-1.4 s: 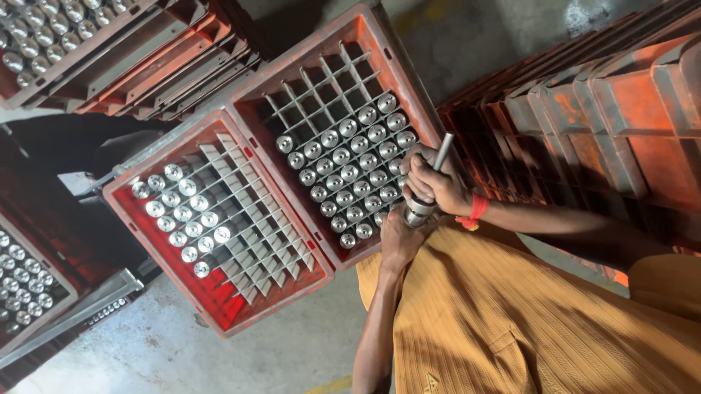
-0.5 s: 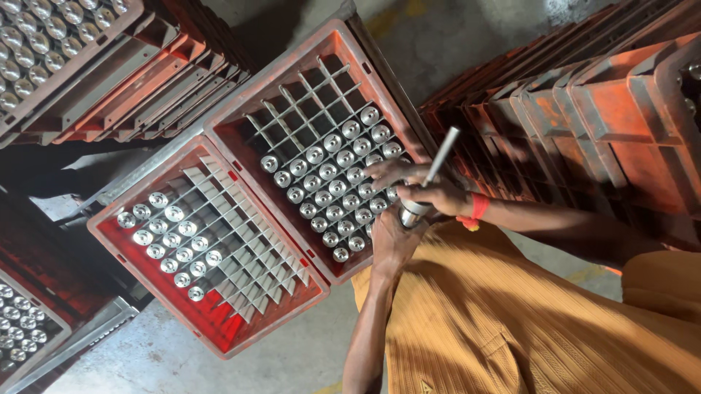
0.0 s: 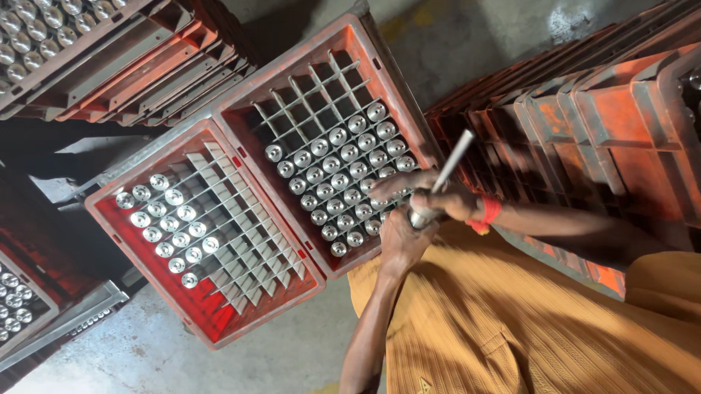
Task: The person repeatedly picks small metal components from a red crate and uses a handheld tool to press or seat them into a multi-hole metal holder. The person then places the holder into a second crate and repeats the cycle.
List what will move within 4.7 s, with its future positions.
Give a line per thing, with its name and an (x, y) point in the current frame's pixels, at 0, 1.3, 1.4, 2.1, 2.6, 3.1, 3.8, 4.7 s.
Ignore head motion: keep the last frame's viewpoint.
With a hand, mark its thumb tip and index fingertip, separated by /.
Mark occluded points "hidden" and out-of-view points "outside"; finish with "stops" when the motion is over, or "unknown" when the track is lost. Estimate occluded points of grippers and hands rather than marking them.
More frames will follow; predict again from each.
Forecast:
metal pin tool with rod handle: (440, 181) (394, 194) (407, 194) (459, 165) (429, 197) (434, 194) (447, 172) (433, 184)
shiny steel cylinder with holes: (418, 218) (397, 241) (401, 243) (385, 232) (399, 230) (409, 230) stops
left hand: (435, 223)/(428, 210) (425, 243)/(421, 231) (429, 247)/(421, 236) (402, 234)/(389, 223) (415, 234)/(399, 223) (427, 233)/(405, 207) (424, 231)/(411, 213) (426, 229)/(411, 218)
right hand: (417, 204)/(382, 200) (432, 291)/(396, 197) (457, 269)/(402, 172) (445, 148)/(423, 158) (404, 191)/(394, 196) (404, 195)/(393, 204) (427, 150)/(422, 151) (407, 180)/(399, 179)

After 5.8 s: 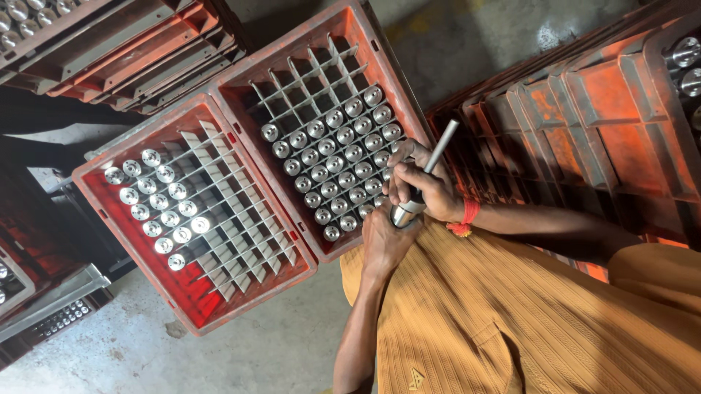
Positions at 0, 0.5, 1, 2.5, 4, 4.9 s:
metal pin tool with rod handle: (426, 173) (421, 160) (420, 169) (459, 179) (432, 187) (433, 188)
shiny steel cylinder with holes: (402, 217) (399, 211) (397, 216) (375, 289) (264, 218) (268, 226)
left hand: (420, 219)/(405, 209) (419, 214)/(410, 208) (417, 221)/(406, 207) (409, 270)/(388, 270) (274, 226)/(258, 218) (288, 233)/(281, 232)
right hand: (399, 168)/(394, 165) (395, 157)/(391, 155) (391, 164)/(392, 163) (431, 170)/(426, 167) (409, 180)/(407, 179) (410, 182)/(409, 180)

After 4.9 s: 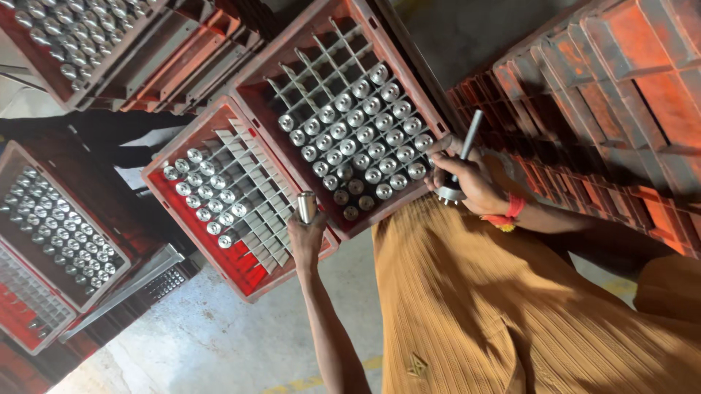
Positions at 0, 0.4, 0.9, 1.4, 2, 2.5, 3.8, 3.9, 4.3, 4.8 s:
metal pin tool with rod handle: (461, 160) (458, 154) (460, 143) (439, 142) (442, 149) (435, 144) (464, 117) (465, 116) (474, 123) (479, 139)
shiny steel cylinder with holes: (307, 207) (338, 215) (389, 232) (407, 199) (412, 199) (416, 196) (383, 240) (382, 237) (383, 141) (404, 125)
left hand: (324, 212)/(319, 211) (364, 212)/(359, 204) (413, 213)/(399, 215) (425, 200)/(413, 193) (434, 203)/(423, 195) (439, 200)/(424, 198) (404, 204)/(391, 213) (404, 206)/(389, 213) (403, 141)/(385, 134) (409, 139)/(401, 130)
right hand: (436, 155)/(434, 154) (434, 151)/(430, 149) (434, 140)/(428, 139) (411, 132)/(409, 127) (416, 143)/(416, 140) (408, 145)/(404, 146) (437, 112)/(435, 111) (437, 112)/(436, 111) (481, 89)/(473, 108) (476, 110)/(473, 129)

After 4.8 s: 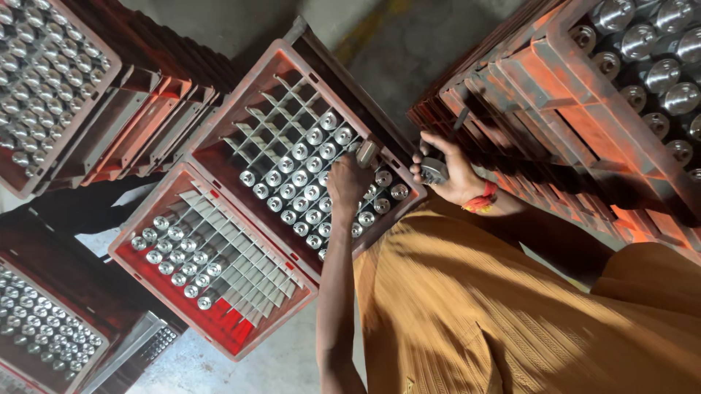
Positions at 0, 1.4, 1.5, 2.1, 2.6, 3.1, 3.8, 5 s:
metal pin tool with rod handle: (436, 160) (424, 153) (422, 154) (395, 192) (391, 172) (451, 91) (452, 133) (417, 240)
shiny steel cylinder with holes: (366, 154) (367, 259) (367, 236) (380, 230) (383, 223) (353, 240) (388, 182) (363, 260)
left hand: (372, 167)/(364, 159) (387, 236)/(374, 237) (386, 229)/(374, 225) (398, 231)/(388, 227) (402, 230)/(398, 219) (374, 234)/(363, 225) (401, 195)/(376, 170) (386, 237)/(370, 238)
right hand: (428, 134)/(429, 151) (410, 138)/(400, 154) (408, 140)/(399, 154) (372, 192)/(374, 203) (366, 174)/(361, 193) (433, 74)/(419, 92) (437, 117)/(425, 133) (383, 275)/(363, 248)

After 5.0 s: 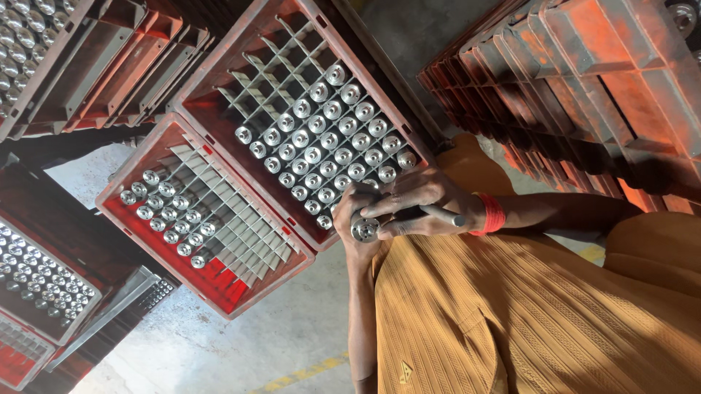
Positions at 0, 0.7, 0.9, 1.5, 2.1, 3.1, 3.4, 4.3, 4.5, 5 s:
metal pin tool with rod handle: (425, 210) (469, 130) (460, 139) (445, 166) (418, 226) (439, 165) (438, 174) (414, 221) (406, 212) (424, 233)
shiny steel cylinder with holes: (365, 227) (317, 223) (333, 241) (336, 255) (357, 265) (364, 282) (364, 301) (353, 267) (368, 247) (409, 219)
left hand: (390, 204)/(373, 204) (326, 218)/(305, 213) (341, 243)/(317, 235) (340, 250)/(324, 244) (379, 257)/(365, 248) (387, 268)/(369, 266) (388, 266)/(369, 277) (368, 260)/(368, 249) (343, 236)/(370, 230) (385, 205)/(418, 179)
right hand: (386, 244)/(366, 215) (434, 130)/(427, 126) (424, 140)/(418, 137) (411, 172)/(407, 173) (382, 231)/(367, 196) (408, 168)/(390, 161) (407, 177)/(394, 180) (406, 248)/(392, 223) (411, 234)/(416, 215) (412, 235)/(388, 214)

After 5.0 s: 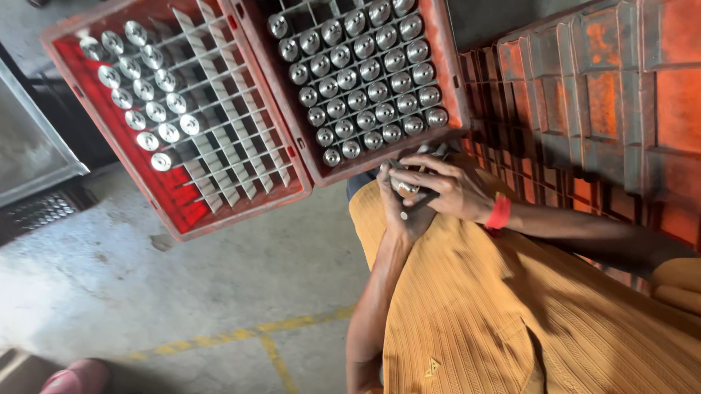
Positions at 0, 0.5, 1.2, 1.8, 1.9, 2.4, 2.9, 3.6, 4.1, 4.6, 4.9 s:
metal pin tool with rod handle: (422, 200) (433, 168) (431, 153) (428, 192) (428, 190) (420, 189) (417, 187) (418, 191) (419, 192) (418, 175) (410, 178)
shiny steel cylinder with holes: (405, 186) (415, 149) (411, 143) (391, 219) (397, 221) (398, 225) (395, 220) (395, 221) (385, 216) (317, 218) (362, 222)
left hand: (382, 167)/(421, 152) (321, 213)/(342, 201) (335, 193)/(346, 186) (403, 237)/(374, 204) (404, 245)/(375, 212) (399, 247)/(373, 215) (391, 243)/(369, 208) (389, 246)/(374, 207) (400, 232)/(358, 212) (346, 209)/(335, 207) (374, 220)/(363, 217)
right hand: (406, 200)/(393, 172) (414, 159)/(411, 134) (411, 151)/(416, 124) (416, 186)/(402, 198) (416, 182)/(406, 181) (410, 184)/(392, 198) (415, 183)/(398, 190) (414, 188)/(395, 194) (408, 195)/(393, 197) (393, 173)/(388, 170) (384, 171)/(378, 165)

